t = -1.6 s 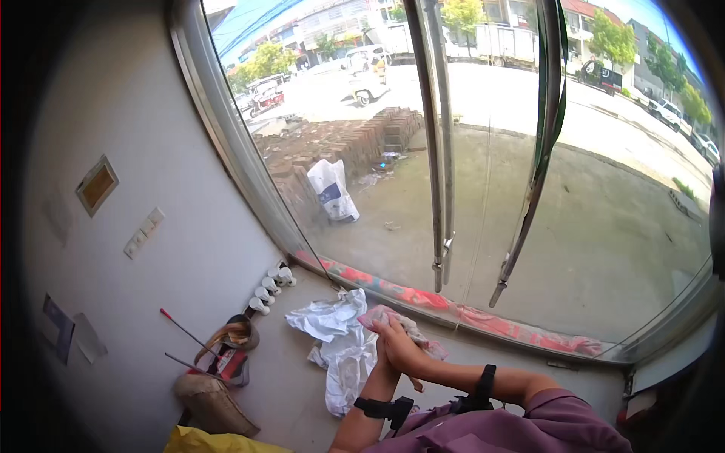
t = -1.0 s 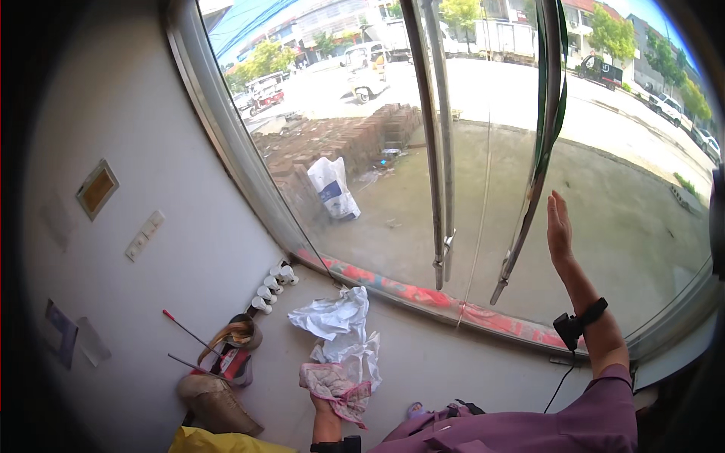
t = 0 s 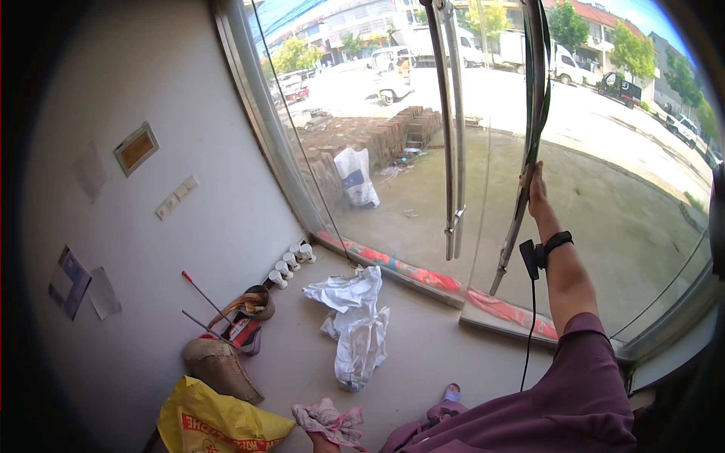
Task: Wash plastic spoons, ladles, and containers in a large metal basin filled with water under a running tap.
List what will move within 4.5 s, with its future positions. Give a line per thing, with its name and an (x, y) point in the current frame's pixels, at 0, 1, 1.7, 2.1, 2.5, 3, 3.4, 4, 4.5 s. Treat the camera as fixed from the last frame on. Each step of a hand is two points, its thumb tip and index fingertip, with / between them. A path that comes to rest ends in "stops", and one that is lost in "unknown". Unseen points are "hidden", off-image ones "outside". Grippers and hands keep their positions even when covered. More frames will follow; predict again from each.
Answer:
pink and white cleaning cloth: (331, 422) outside hidden hidden hidden hidden hidden hidden hidden
glass door with long metal handles: (580, 181) (655, 321) hidden hidden hidden hidden (666, 389) stops
left hand: (301, 401)/(316, 412) outside unknown
right hand: (539, 161)/(521, 175) (633, 382)/(597, 381) unknown

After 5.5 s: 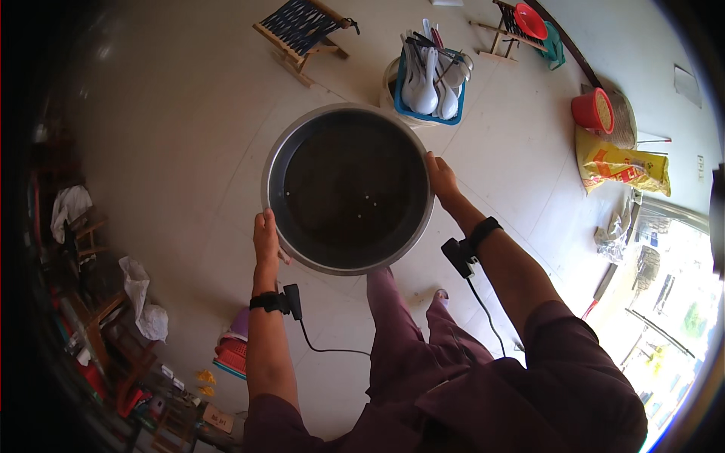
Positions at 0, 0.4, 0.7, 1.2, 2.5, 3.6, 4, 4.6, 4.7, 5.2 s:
large metal basin: (348, 189) (370, 198) (451, 245) (604, 322) (618, 360) (619, 371) (619, 370) (620, 375) (619, 375) (620, 368)
left hand: (270, 209)/(275, 215) (272, 212)/(280, 216) (350, 252)/(350, 243) (623, 304)/(610, 297) (636, 339)/(634, 340) (632, 356)/(631, 357) (631, 356)/(630, 357) (629, 362)/(628, 362) stops
right hand: (429, 155)/(427, 165) (457, 173)/(447, 187) (524, 227)/(507, 237) (611, 328)/(601, 322) (604, 382)/(604, 379) (609, 387)/(609, 386) (610, 384)/(610, 383) (614, 386)/(614, 385) (615, 386)/(614, 385) (620, 375)/(618, 374)

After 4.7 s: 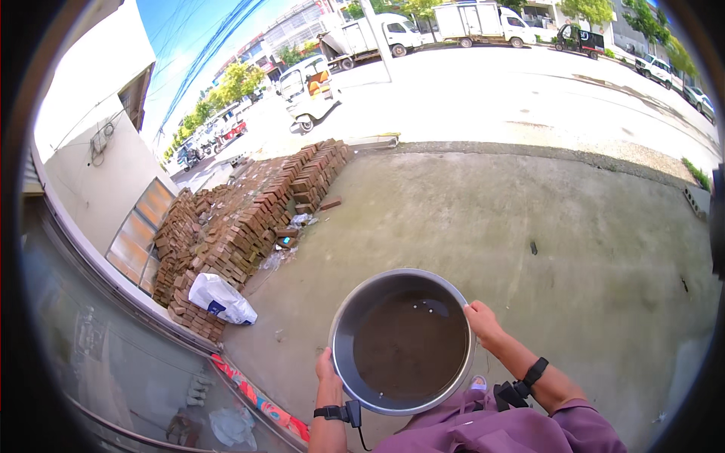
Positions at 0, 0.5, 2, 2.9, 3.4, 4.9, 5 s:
pink and white cleaning cloth: hidden hidden (513, 111) (452, 198) hidden hidden hidden
large metal basin: (402, 341) (407, 275) (559, 148) (535, 127) (533, 132) (399, 222) (397, 229)
left hand: (327, 349)/(335, 348) (353, 314)/(359, 310) (514, 107)/(512, 107) (439, 192)/(438, 197) (462, 205)/(464, 212) (479, 424)/(488, 416) (476, 435)/(485, 429)
right hand: (465, 307)/(464, 315) (435, 230)/(437, 237) (585, 133)/(586, 134) (549, 119)/(550, 120) (531, 112)/(532, 114) (384, 197)/(386, 199) (378, 209)/(379, 210)

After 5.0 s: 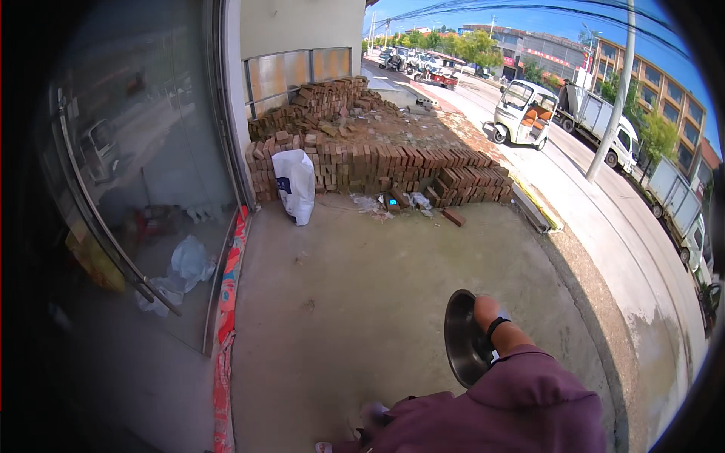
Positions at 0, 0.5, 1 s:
pink and white cleaning cloth: hidden outside (173, 439)
large metal basin: (469, 337) (409, 351) (342, 370)
left hand: outside outside (155, 424)/(162, 434)
right hand: (480, 304)/(480, 305) (425, 319)/(429, 319) (341, 336)/(346, 337)

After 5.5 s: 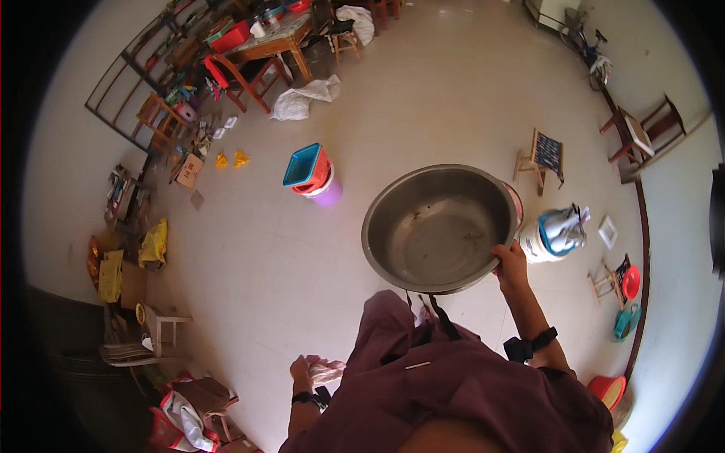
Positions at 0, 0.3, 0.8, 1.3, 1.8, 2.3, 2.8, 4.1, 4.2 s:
pink and white cleaning cloth: (325, 369) (307, 300) (342, 83) (368, 32) outside outside outside outside outside
large metal basin: (441, 229) (424, 148) (418, 49) outside outside outside outside outside outside
left hand: (302, 357)/(313, 360) (293, 282)/(304, 286) (345, 73)/(351, 76) (367, 22)/(375, 30) outside outside outside outside outside
right hand: (491, 250)/(493, 242) (468, 157)/(471, 153) (442, 57)/(447, 56) (404, 3)/(407, 3) outside outside outside outside outside

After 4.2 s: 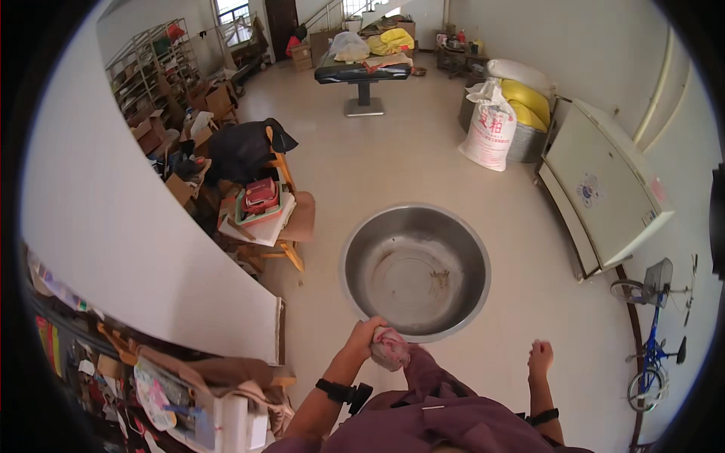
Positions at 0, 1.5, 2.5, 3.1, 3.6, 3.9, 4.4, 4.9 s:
pink and white cleaning cloth: (390, 348) (313, 97) (276, 78) (273, 70) (290, 58) (303, 48) (326, 40) (348, 35)
large metal basin: (415, 272) (304, 86) (270, 75) (267, 68) (289, 56) (306, 44) (336, 36) (360, 32)
left hand: (383, 321)/(387, 324) (302, 94)/(306, 95) (269, 77)/(273, 76) (268, 69)/(270, 69) (287, 57)/(289, 57) (302, 46)/(303, 46) (327, 38)/(327, 38) (351, 34)/(351, 35)
right hand: (537, 341)/(533, 348) (399, 129)/(401, 133) (302, 68)/(303, 69) (292, 54)/(292, 55) (306, 47)/(306, 48) (316, 41)/(316, 44) (338, 34)/(339, 38) (357, 33)/(359, 35)

